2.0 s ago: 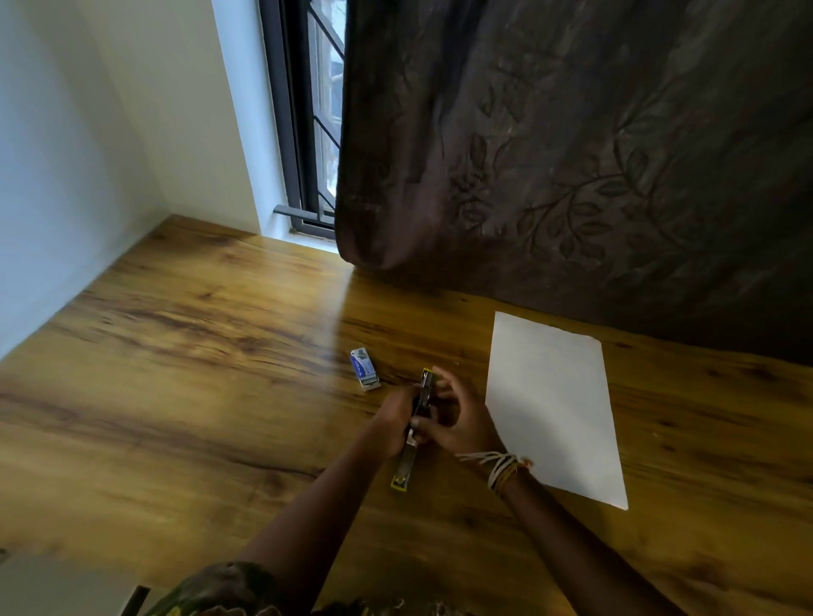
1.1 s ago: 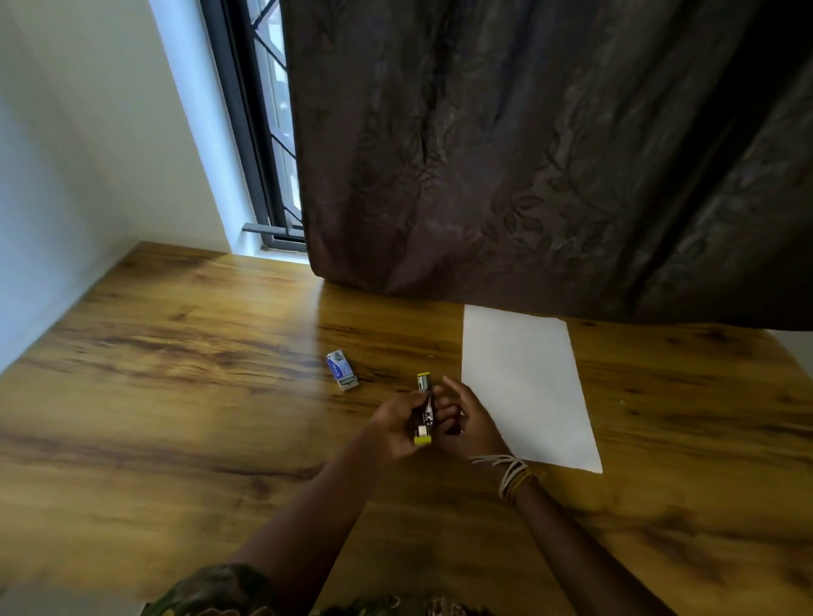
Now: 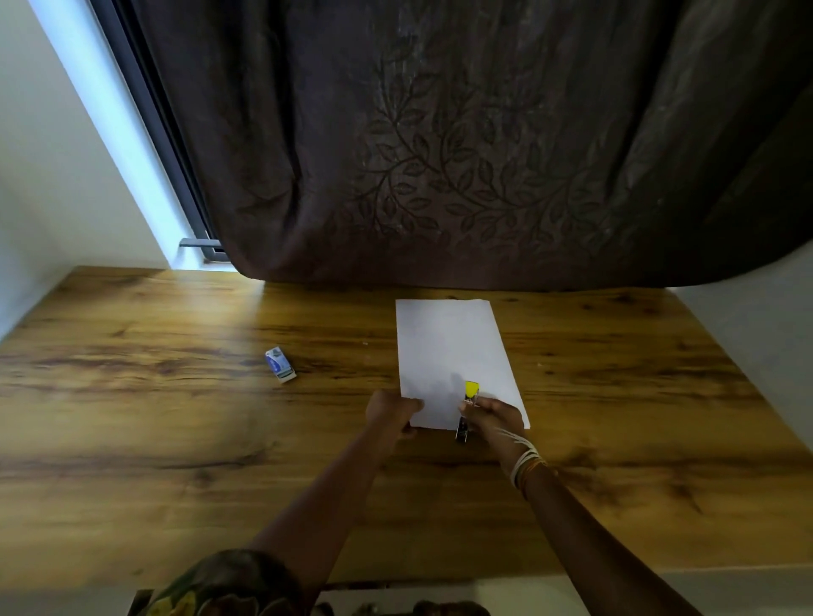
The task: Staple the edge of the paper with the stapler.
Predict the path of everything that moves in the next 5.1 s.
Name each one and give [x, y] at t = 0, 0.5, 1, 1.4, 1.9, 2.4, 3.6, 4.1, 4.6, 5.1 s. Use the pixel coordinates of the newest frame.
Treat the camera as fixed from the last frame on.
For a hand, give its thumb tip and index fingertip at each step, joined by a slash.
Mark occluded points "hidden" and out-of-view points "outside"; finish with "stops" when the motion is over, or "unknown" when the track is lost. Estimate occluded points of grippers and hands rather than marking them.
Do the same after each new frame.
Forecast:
metal stapler with yellow tips: [467, 409] [486, 450] [536, 470] [548, 484] [535, 496] [539, 511] [521, 474] [514, 474] [510, 489] [518, 501]
white paper sheets: [455, 359] [451, 369] [445, 388] [447, 405] [452, 409] [459, 391] [436, 395] [439, 394] [444, 396] [447, 395]
left hand: [422, 405]/[408, 403] [436, 433]/[427, 424] [428, 448]/[409, 443] [412, 466]/[411, 454] [457, 473]/[443, 471] [499, 464]/[492, 465] [496, 462]/[493, 473] [496, 463]/[488, 471] [496, 466]/[492, 479] [497, 469]/[491, 477]
right hand: [457, 405]/[463, 403] [474, 440]/[469, 438] [510, 468]/[514, 476] [519, 475]/[531, 503] [495, 491]/[512, 503] [544, 474]/[511, 505] [516, 484]/[527, 481] [505, 476]/[516, 476] [516, 442]/[495, 478] [508, 450]/[500, 480]

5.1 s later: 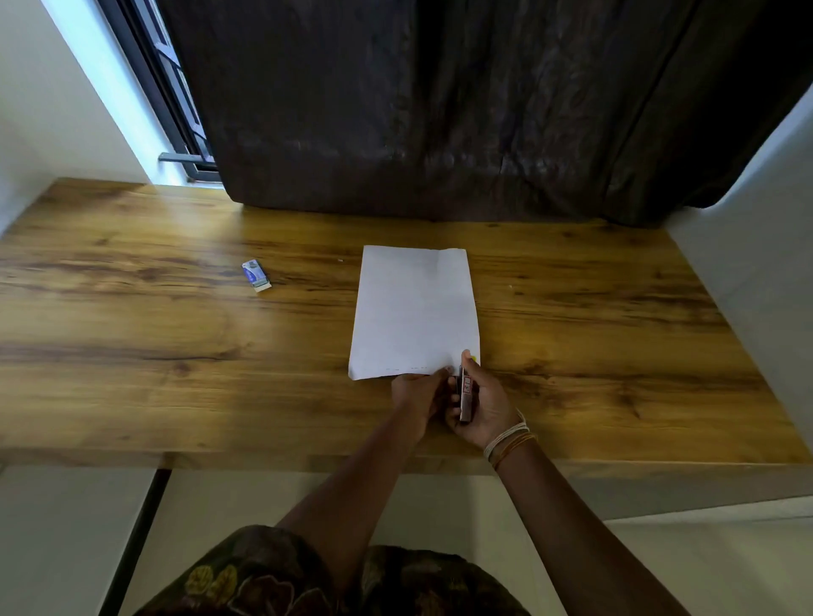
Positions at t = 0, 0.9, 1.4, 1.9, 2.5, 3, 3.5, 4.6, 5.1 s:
left hand: [452, 371]/[447, 379] [451, 367]/[445, 375] [451, 369]/[441, 372] [451, 369]/[445, 374] [437, 361]/[443, 372] [435, 360]/[449, 377] [433, 363]/[447, 376] [456, 344]/[458, 363] [447, 359]/[454, 369]
right hand: [461, 352]/[450, 378] [454, 355]/[449, 381] [469, 354]/[457, 382] [466, 353]/[454, 380] [459, 354]/[445, 375] [454, 353]/[442, 371] [457, 349]/[443, 373] [450, 345]/[429, 359] [468, 344]/[449, 364]

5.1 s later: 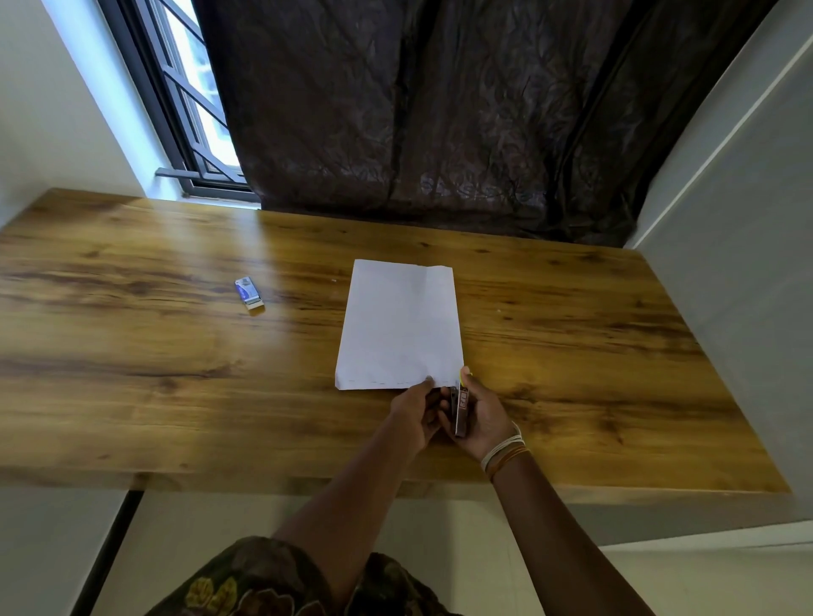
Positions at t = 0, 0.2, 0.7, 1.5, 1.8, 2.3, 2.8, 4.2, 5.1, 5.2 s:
metal stapler with yellow tips: [460, 408] [461, 409] [458, 409] [459, 414] [460, 409] [466, 409] [456, 417] [475, 417] [505, 367] [511, 364]
left hand: [437, 382]/[444, 391] [443, 385]/[445, 393] [447, 380]/[440, 392] [452, 368]/[443, 385] [443, 377]/[441, 386] [451, 381]/[437, 390] [462, 373]/[435, 385] [449, 389]/[441, 396] [423, 387]/[432, 391] [420, 388]/[432, 391]
right hand: [458, 368]/[439, 387] [452, 370]/[437, 388] [450, 370]/[434, 386] [450, 374]/[433, 384] [462, 375]/[442, 384] [467, 372]/[443, 401] [447, 376]/[432, 389] [473, 380]/[453, 407] [499, 365]/[528, 361] [503, 363]/[539, 357]

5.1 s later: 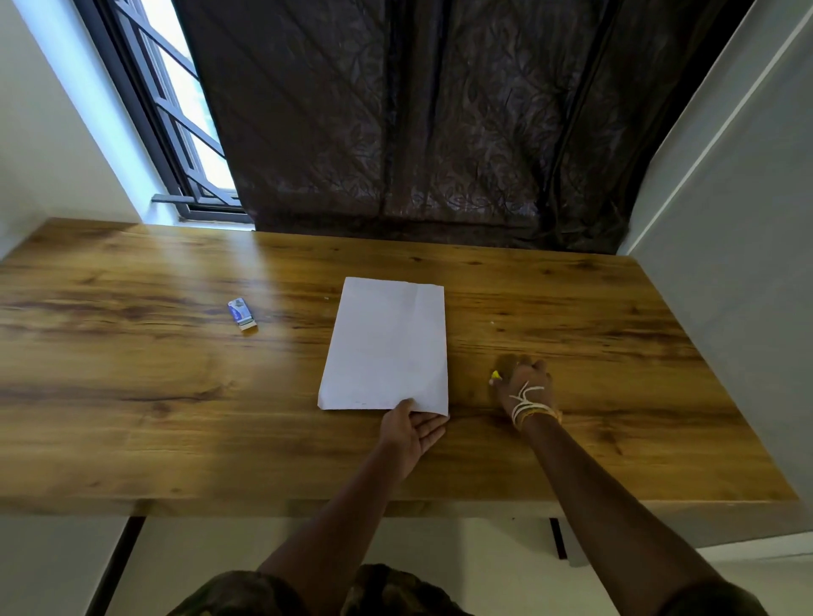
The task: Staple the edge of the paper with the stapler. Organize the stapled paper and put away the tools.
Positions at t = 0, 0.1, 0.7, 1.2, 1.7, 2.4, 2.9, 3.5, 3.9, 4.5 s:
metal stapler with yellow tips: [499, 380] [506, 377] [522, 388] [522, 388] [522, 388] [522, 388] [522, 388] [522, 388] [507, 378] [422, 362]
left hand: [416, 404]/[425, 407] [413, 405]/[425, 407] [407, 394]/[436, 405] [414, 387]/[406, 388] [404, 381]/[400, 384] [402, 379]/[397, 377] [399, 404]/[407, 397] [395, 407]/[405, 394] [398, 405]/[407, 388] [356, 377]/[374, 375]
right hand: [493, 378]/[522, 373] [496, 376]/[533, 369] [447, 410]/[438, 396] [436, 391]/[431, 395] [431, 375]/[429, 372] [432, 374]/[430, 369] [445, 405]/[440, 398] [468, 395]/[466, 377] [497, 392]/[526, 377] [417, 362]/[429, 354]

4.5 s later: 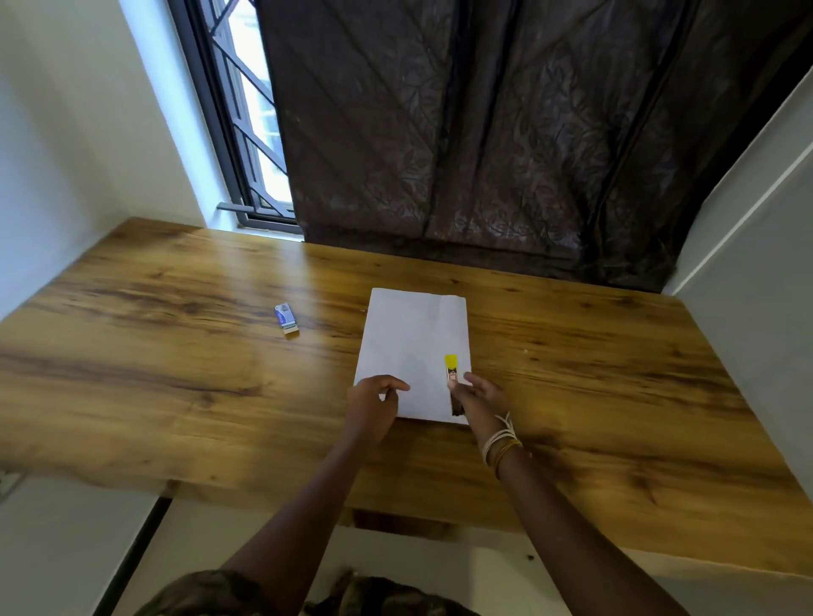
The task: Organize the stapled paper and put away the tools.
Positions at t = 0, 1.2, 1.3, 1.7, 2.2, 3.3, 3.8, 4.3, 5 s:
metal stapler with yellow tips: [453, 382] [337, 306] [335, 305] [326, 302] stops
left hand: [389, 390]/[406, 390] [300, 337]/[276, 305] [299, 339]/[278, 303] [302, 339]/[287, 316] [301, 330]/[289, 321] [266, 312]/[289, 307] [268, 313]/[285, 307] [272, 306]/[290, 305] [299, 326]/[302, 301]
right hand: [450, 381]/[461, 375] [328, 309]/[342, 302] [326, 309]/[340, 300] [327, 307]/[332, 306] [291, 338]/[297, 326] [288, 337]/[288, 330] [287, 332]/[290, 324] [292, 331]/[295, 327] [305, 320]/[307, 317]

